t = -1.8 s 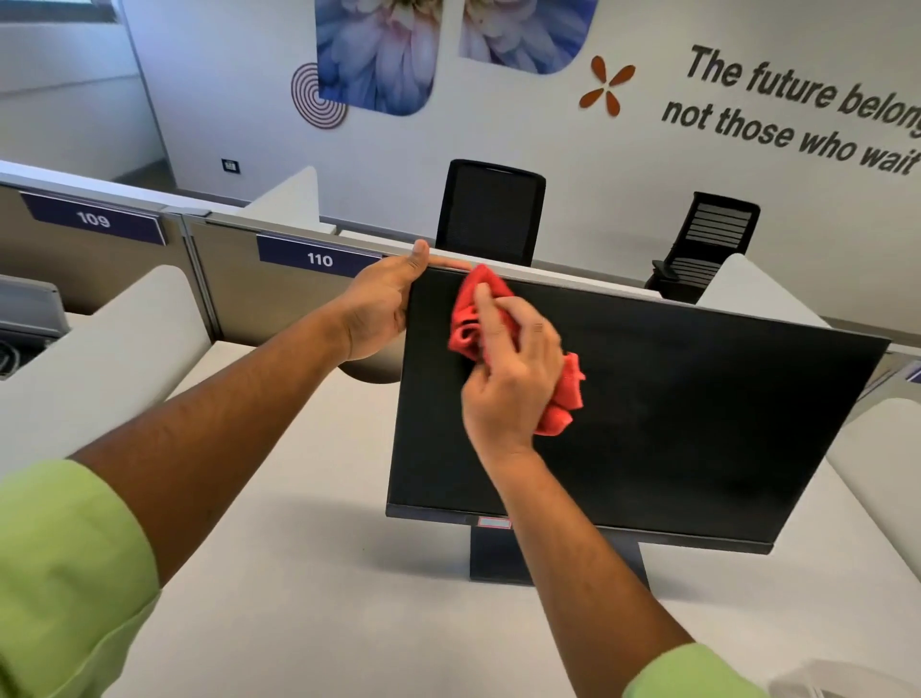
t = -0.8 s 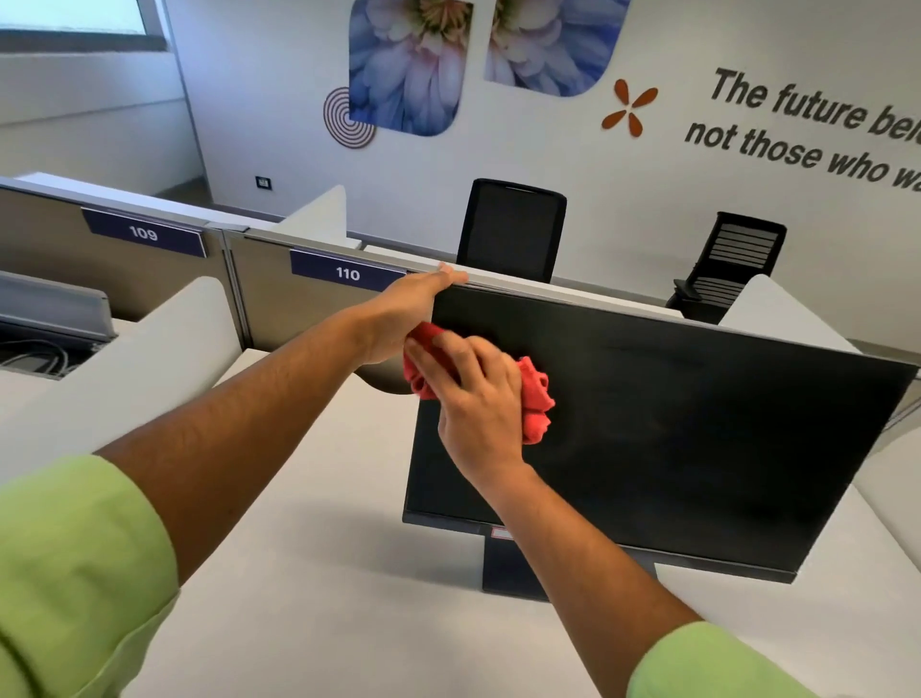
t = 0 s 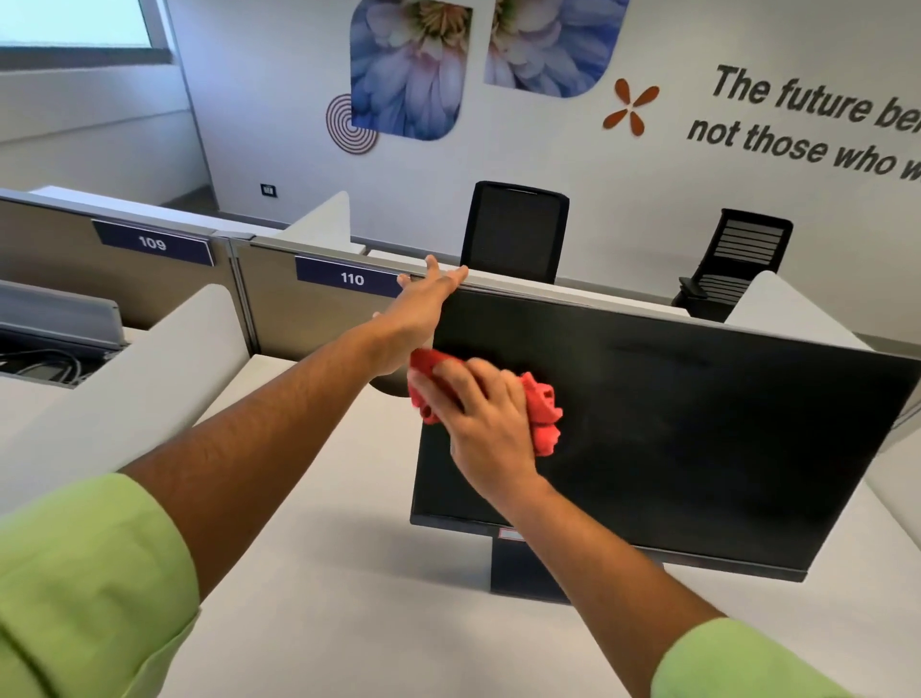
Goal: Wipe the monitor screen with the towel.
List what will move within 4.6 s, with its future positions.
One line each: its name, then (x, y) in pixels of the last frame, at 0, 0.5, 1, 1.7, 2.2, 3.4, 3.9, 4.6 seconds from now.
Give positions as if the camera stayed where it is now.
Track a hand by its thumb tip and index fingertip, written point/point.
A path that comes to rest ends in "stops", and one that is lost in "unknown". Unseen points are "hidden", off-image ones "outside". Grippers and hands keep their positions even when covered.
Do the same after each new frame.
red towel: (489, 399) (527, 373) (488, 511) (512, 515) (529, 338) (522, 365) (487, 519) (536, 546)
left hand: (460, 271)/(451, 260) (462, 274)/(459, 259) (455, 290)/(455, 261) (431, 371)/(447, 275) stops
right hand: (454, 403)/(426, 365) (501, 374)/(464, 336) (465, 538)/(423, 509) (478, 552)/(459, 487) (504, 327)/(506, 279) (489, 362)/(467, 330) (456, 544)/(422, 512) (508, 565)/(472, 522)

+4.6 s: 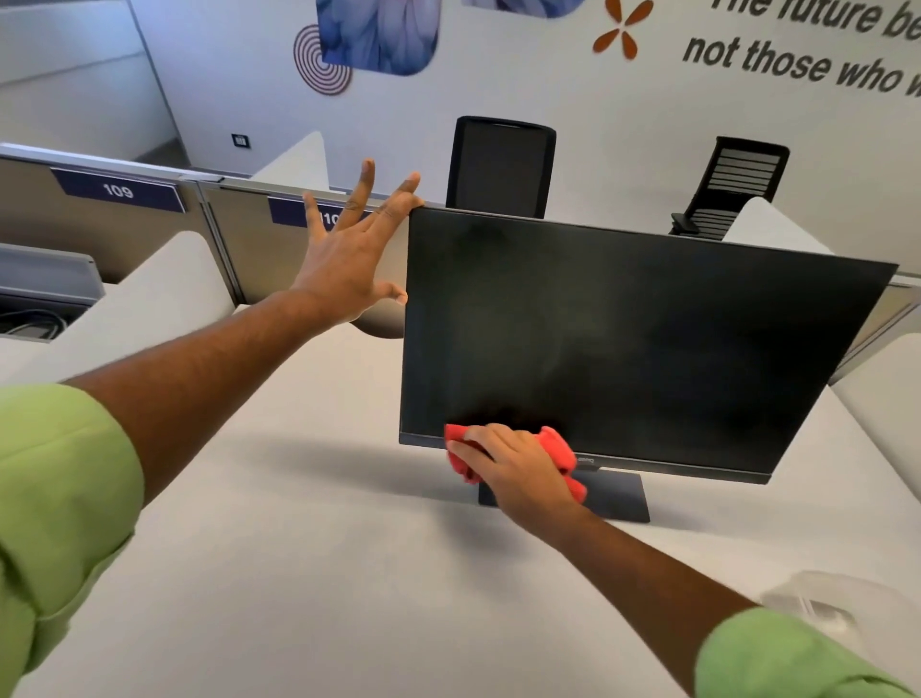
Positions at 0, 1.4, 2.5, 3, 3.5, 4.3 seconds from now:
red towel: (518, 459) (559, 474) (552, 266) (500, 429) (518, 243) (501, 351)
right hand: (492, 478)/(457, 442) (540, 504)/(510, 449) (530, 265)/(510, 217) (473, 445)/(434, 426) (496, 229)/(479, 180) (468, 343)/(440, 332)

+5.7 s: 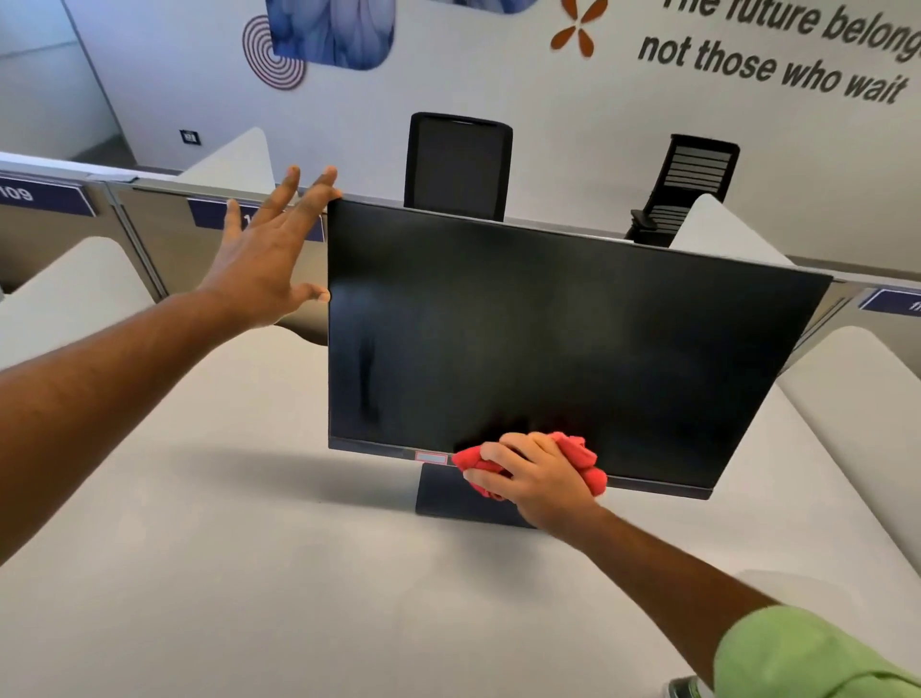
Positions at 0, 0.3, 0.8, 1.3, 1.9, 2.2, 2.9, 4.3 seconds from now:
red towel: (532, 463) (587, 366) (596, 416) (681, 312) (644, 464) (711, 377) (700, 422) (593, 521)
left hand: (324, 295)/(330, 171) (325, 299)/(334, 174) (322, 298)/(332, 174) (318, 301)/(330, 180) (317, 293)/(328, 171) (303, 299)/(321, 178) (307, 300)/(314, 182) (379, 289)/(378, 170)
right hand: (504, 473)/(468, 465) (567, 360)/(528, 353) (568, 414)/(536, 414) (670, 309)/(632, 292) (613, 485)/(591, 463) (697, 371)/(672, 354) (679, 433)/(681, 404) (617, 512)/(629, 501)

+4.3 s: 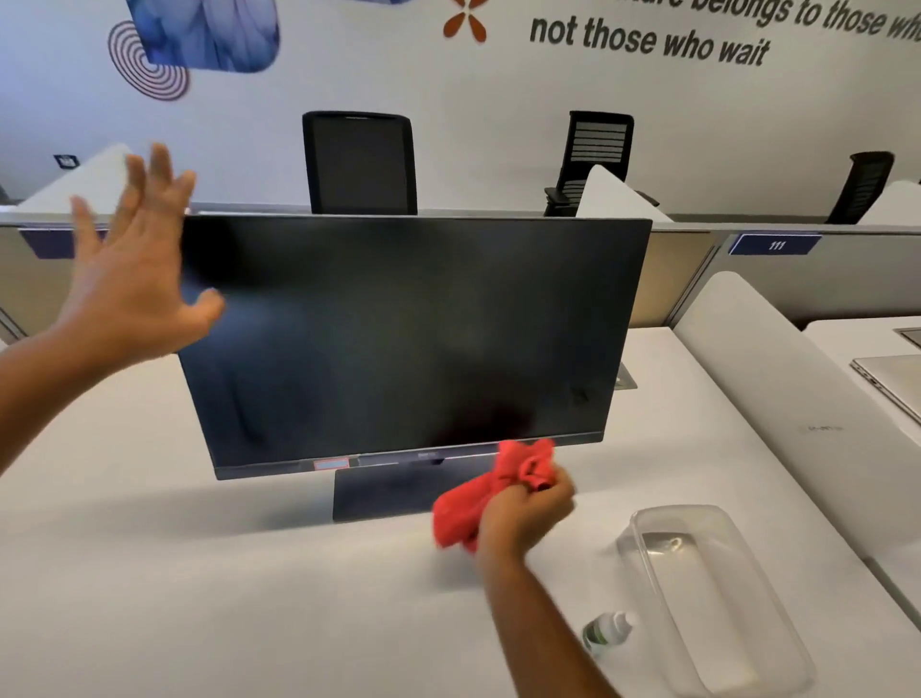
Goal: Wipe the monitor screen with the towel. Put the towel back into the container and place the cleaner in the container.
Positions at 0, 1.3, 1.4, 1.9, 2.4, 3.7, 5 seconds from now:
red towel: (492, 494) (212, 523) (192, 535) (324, 489) (457, 522) outside (761, 573)
left hand: (221, 298)/(185, 174) (309, 269)/(282, 198) (311, 268)/(284, 198) (313, 290)/(287, 200) (395, 468)/(388, 455) (387, 631)/(393, 594) (728, 577)/(678, 537)
right hand: (515, 480)/(523, 468) (223, 497)/(261, 457) (214, 500)/(234, 456) (337, 445)/(324, 414) (489, 456)/(473, 432) outside/(398, 652) (774, 558)/(768, 534)

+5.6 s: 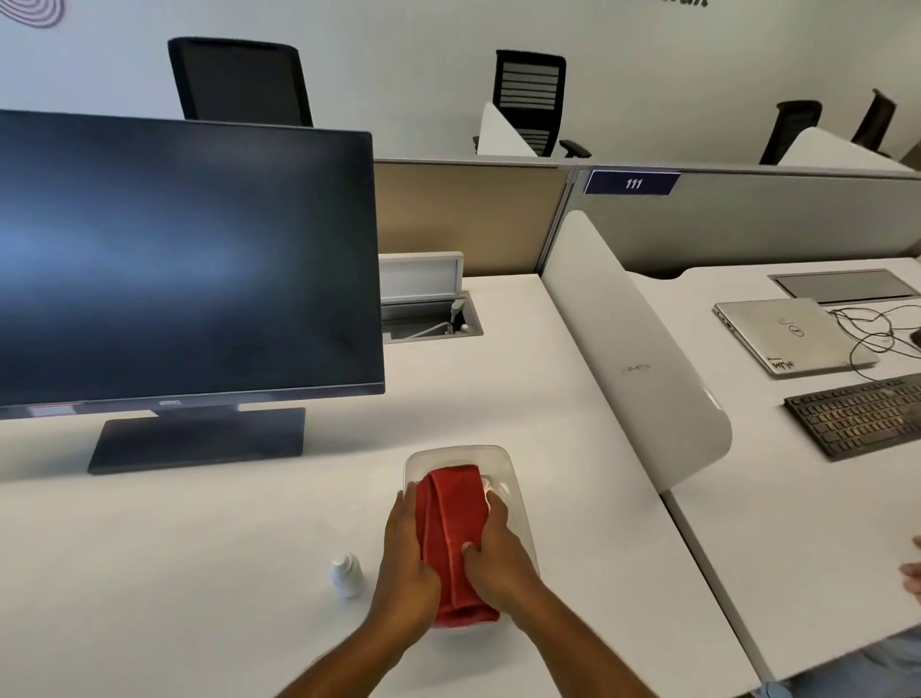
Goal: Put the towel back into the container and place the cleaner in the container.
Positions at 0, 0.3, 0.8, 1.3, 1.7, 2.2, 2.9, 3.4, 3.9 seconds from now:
small white cleaner spray bottle: (347, 576) (347, 576) (347, 576) (347, 576) (344, 572) (341, 568) (491, 470) (489, 470) (478, 477)
left hand: (426, 529)/(422, 484) (431, 542)/(418, 488) (423, 553)/(419, 491) (451, 549)/(416, 489) (338, 539)/(351, 521) (273, 592)/(272, 548) (284, 600)/(283, 550) stops
right hand: (469, 536)/(490, 482) (452, 547)/(474, 485) (460, 600)/(449, 500) (450, 603)/(442, 496) (375, 533)/(374, 499) (345, 562)/(344, 543) (509, 465)/(500, 448) (499, 463)/(486, 437) (454, 469)/(462, 431)

